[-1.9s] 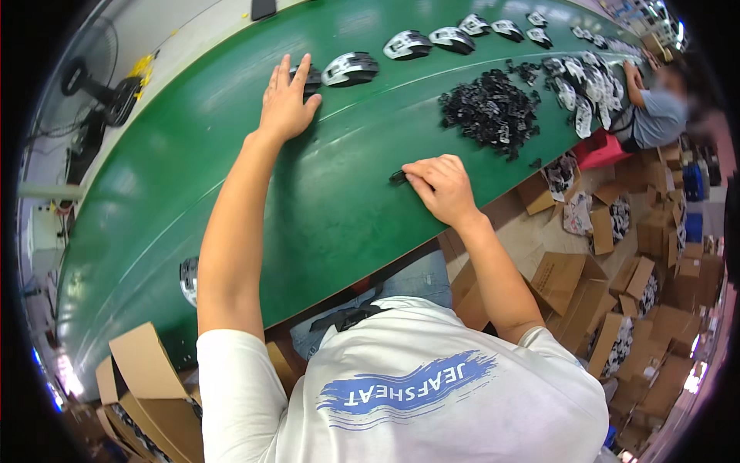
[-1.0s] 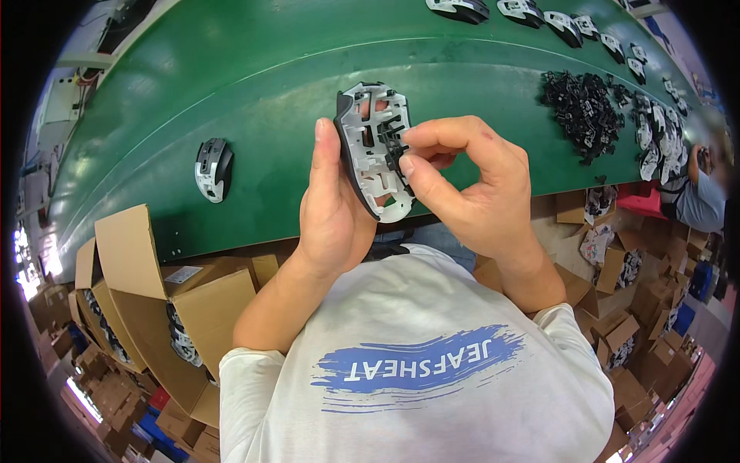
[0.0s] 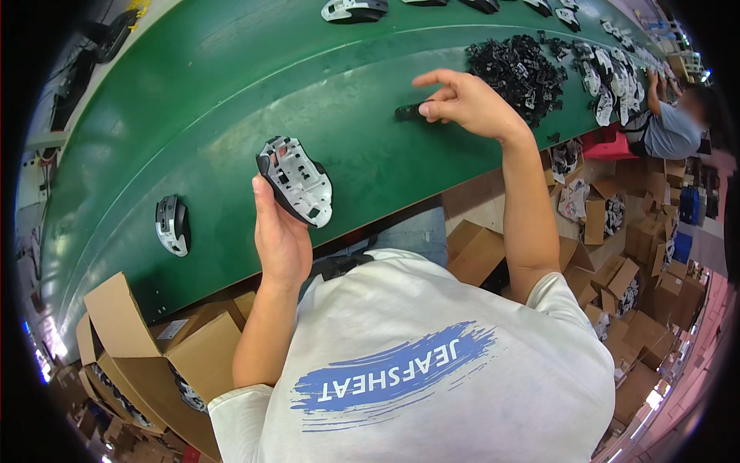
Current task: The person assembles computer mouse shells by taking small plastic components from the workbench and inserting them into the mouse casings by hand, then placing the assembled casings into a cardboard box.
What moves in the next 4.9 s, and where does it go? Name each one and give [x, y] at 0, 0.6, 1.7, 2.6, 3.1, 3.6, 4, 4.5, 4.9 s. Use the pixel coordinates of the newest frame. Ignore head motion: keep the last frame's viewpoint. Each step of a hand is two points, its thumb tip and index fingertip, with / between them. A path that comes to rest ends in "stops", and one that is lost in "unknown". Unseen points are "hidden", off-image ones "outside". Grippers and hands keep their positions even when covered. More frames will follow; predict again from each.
silver and black mouse shell: [296, 181] [305, 187] [318, 196] [341, 209] [344, 210] [335, 193] [329, 185] [340, 179] [274, 239]
small black plastic insert: [419, 111] [428, 93] [355, 208] [337, 205] [340, 205] [338, 185] [327, 186] [337, 178] [275, 233]
left hand: [253, 184]/[284, 151] [264, 186]/[295, 158] [255, 191]/[306, 153] [287, 190]/[339, 164] [277, 192]/[337, 161] [336, 207]/[330, 166] [323, 202]/[311, 166] [330, 195]/[320, 160] [268, 254]/[251, 214]
right hand: [422, 113]/[414, 89] [438, 94]/[424, 84] [372, 207]/[372, 196] [354, 202]/[358, 198] [366, 204]/[351, 149] [350, 188]/[335, 142] [343, 203]/[336, 134] [350, 194]/[346, 133] [346, 213]/[329, 144]

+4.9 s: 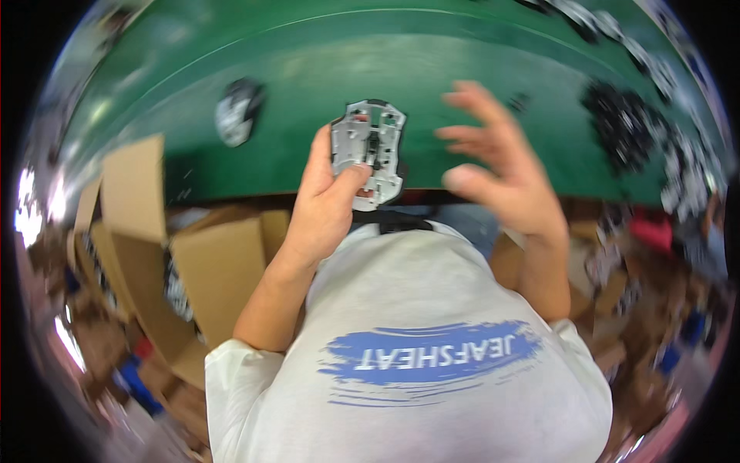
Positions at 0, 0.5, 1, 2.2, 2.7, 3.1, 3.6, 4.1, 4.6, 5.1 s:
silver and black mouse shell: [369, 153] [162, 307] hidden hidden hidden hidden hidden hidden hidden hidden
silver and black mouse shell: hidden outside outside [440, 132] [475, 159] [468, 165] [469, 173] [465, 169] [469, 184] [445, 156]
small black plastic insert: [519, 103] [544, 99] hidden [454, 142] [470, 162] [467, 170] [462, 166] [458, 164] [458, 177] [446, 151]
left hand: [358, 164]/[355, 118] [166, 313]/[155, 306] [138, 225]/[112, 214] [378, 87]/[452, 85] [431, 108]/[490, 119] [430, 124]/[481, 124] [439, 129]/[483, 134] [423, 122]/[477, 122] [427, 127]/[479, 127] [430, 164]/[433, 123]
right hand: [462, 160]/[471, 91] [534, 95]/[538, 83] [532, 111]/[534, 105] [460, 139]/[474, 124] [479, 161]/[496, 155] [482, 167]/[493, 165] [475, 174]/[485, 170] [480, 179]/[486, 169] [478, 170]/[486, 118] [466, 168]/[473, 115]

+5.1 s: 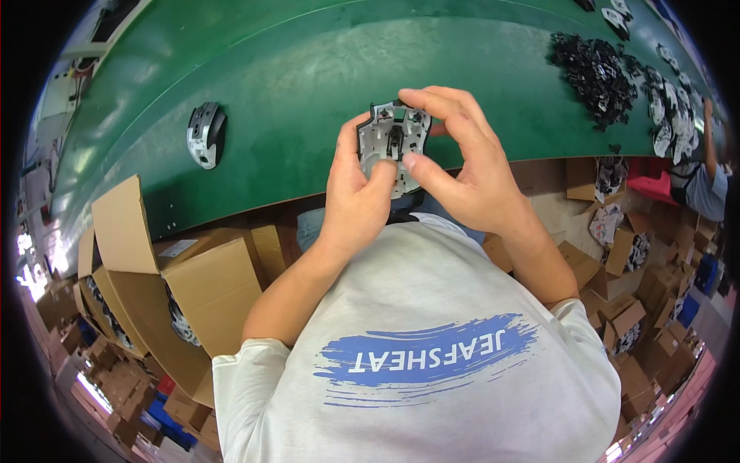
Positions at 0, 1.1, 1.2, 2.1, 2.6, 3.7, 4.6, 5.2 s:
silver and black mouse shell: [393, 147] [367, 160] [305, 173] hidden hidden hidden hidden hidden
silver and black mouse shell: [206, 135] [206, 135] [206, 135] [206, 135] [207, 121] [335, 108] [365, 122] [386, 126]
small black plastic insert: [395, 141] [371, 155] [312, 168] hidden hidden hidden hidden hidden
small black plastic insert: hidden hidden hidden hidden [534, 120] [358, 180] [367, 119] [378, 121]
left hand: [386, 158]/[380, 116] [361, 175]/[356, 126] [305, 189]/[291, 143] [133, 287]/[113, 279] [220, 122]/[196, 103] [274, 116]/[326, 65] [317, 119]/[365, 80] [339, 111]/[386, 87]
right hand: [419, 154]/[410, 97] [402, 171]/[394, 82] [435, 154]/[438, 72] [574, 124]/[583, 111] [527, 118]/[533, 109] [364, 194]/[370, 176] [379, 120]/[385, 113] [397, 125]/[402, 117]

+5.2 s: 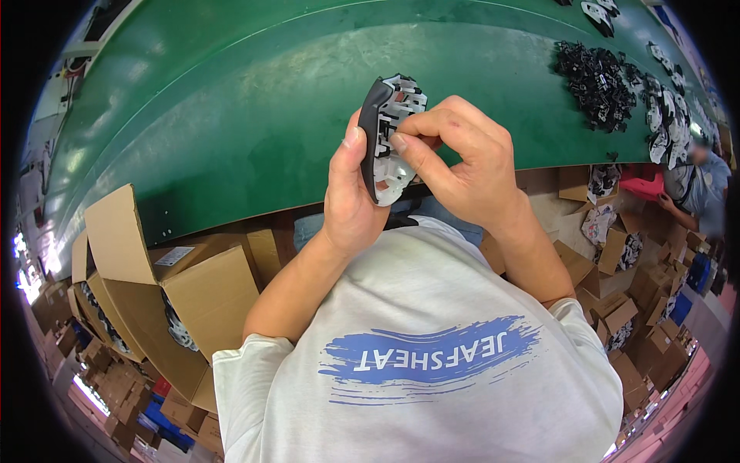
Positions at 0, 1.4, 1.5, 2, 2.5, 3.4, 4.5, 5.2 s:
silver and black mouse shell: [392, 139] [389, 135] [392, 135] [394, 138] [321, 188] hidden hidden hidden
silver and black mouse shell: outside outside outside outside outside outside outside [380, 139]
small black plastic insert: [385, 135] [390, 132] [391, 131] [391, 136] [323, 179] hidden hidden hidden
small black plastic insert: hidden hidden hidden hidden hidden [584, 131] hidden [460, 120]
left hand: [345, 124]/[392, 98] [375, 149]/[371, 113] [377, 148]/[370, 110] [375, 156]/[368, 114] [315, 201]/[302, 153] [115, 328]/[107, 329] outside [343, 127]/[370, 101]
right hand: [404, 139]/[410, 131] [410, 160]/[413, 87] [409, 154]/[416, 85] [398, 156]/[411, 90] [404, 210]/[389, 116] [578, 123]/[583, 121] [517, 136]/[517, 119] [458, 126]/[457, 105]

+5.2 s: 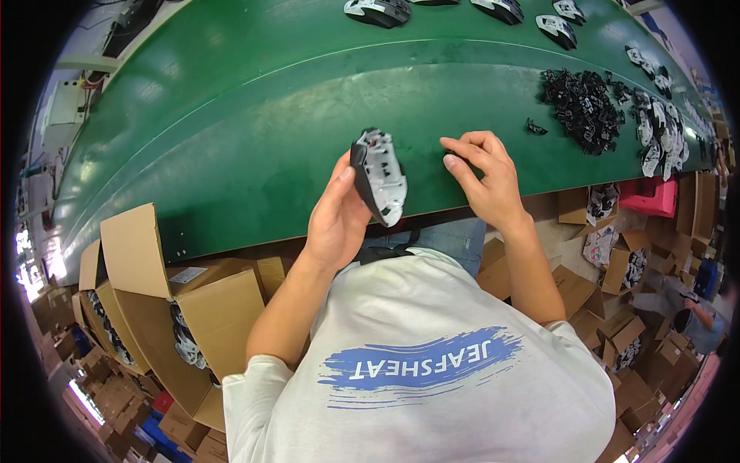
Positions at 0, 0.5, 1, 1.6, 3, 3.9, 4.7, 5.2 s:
silver and black mouse shell: [378, 176] [394, 187] [405, 198] [411, 198] [413, 185] [408, 186] [214, 284] [191, 353]
small black plastic insert: [451, 155] [418, 197] [407, 195] [410, 199] [415, 182] [405, 182] hidden hidden
left hand: [345, 166]/[370, 141] [352, 172]/[393, 149] [368, 181]/[408, 161] [377, 187]/[414, 166] [403, 201]/[405, 167] [391, 198]/[389, 164] [207, 295]/[206, 261] [193, 347]/[189, 344]
right hand: [449, 161]/[448, 142] [429, 204]/[433, 192] [421, 196]/[425, 190] [426, 197]/[433, 196] [434, 171]/[431, 135] [415, 197]/[422, 146] [536, 123]/[548, 102] [522, 123]/[520, 113]

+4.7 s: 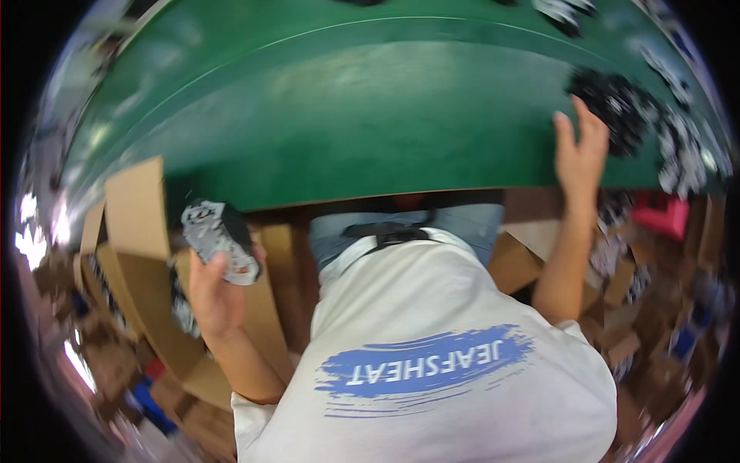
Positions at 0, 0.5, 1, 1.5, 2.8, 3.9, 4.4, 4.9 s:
silver and black mouse shell: [220, 241] [189, 316] hidden hidden hidden hidden hidden hidden
silver and black mouse shell: outside outside outside outside [439, 154] [441, 166] [448, 165] [426, 153]
small black plastic insert: hidden hidden [543, 134] [533, 174] [456, 146] [464, 163] [466, 166] [438, 154]
left hand: [212, 252]/[214, 217] [191, 310]/[187, 308] [214, 118]/[215, 91] [327, 14]/outside [419, 138]/[441, 121] [419, 150]/[445, 127] [420, 155]/[458, 142] [420, 166]/[416, 129]
right hand: [565, 116]/[578, 97] [549, 116]/[549, 106] [547, 138]/[549, 131] [530, 172]/[532, 166] [457, 154]/[463, 150] [473, 177]/[471, 148] [478, 161]/[478, 114] [440, 184]/[456, 112]

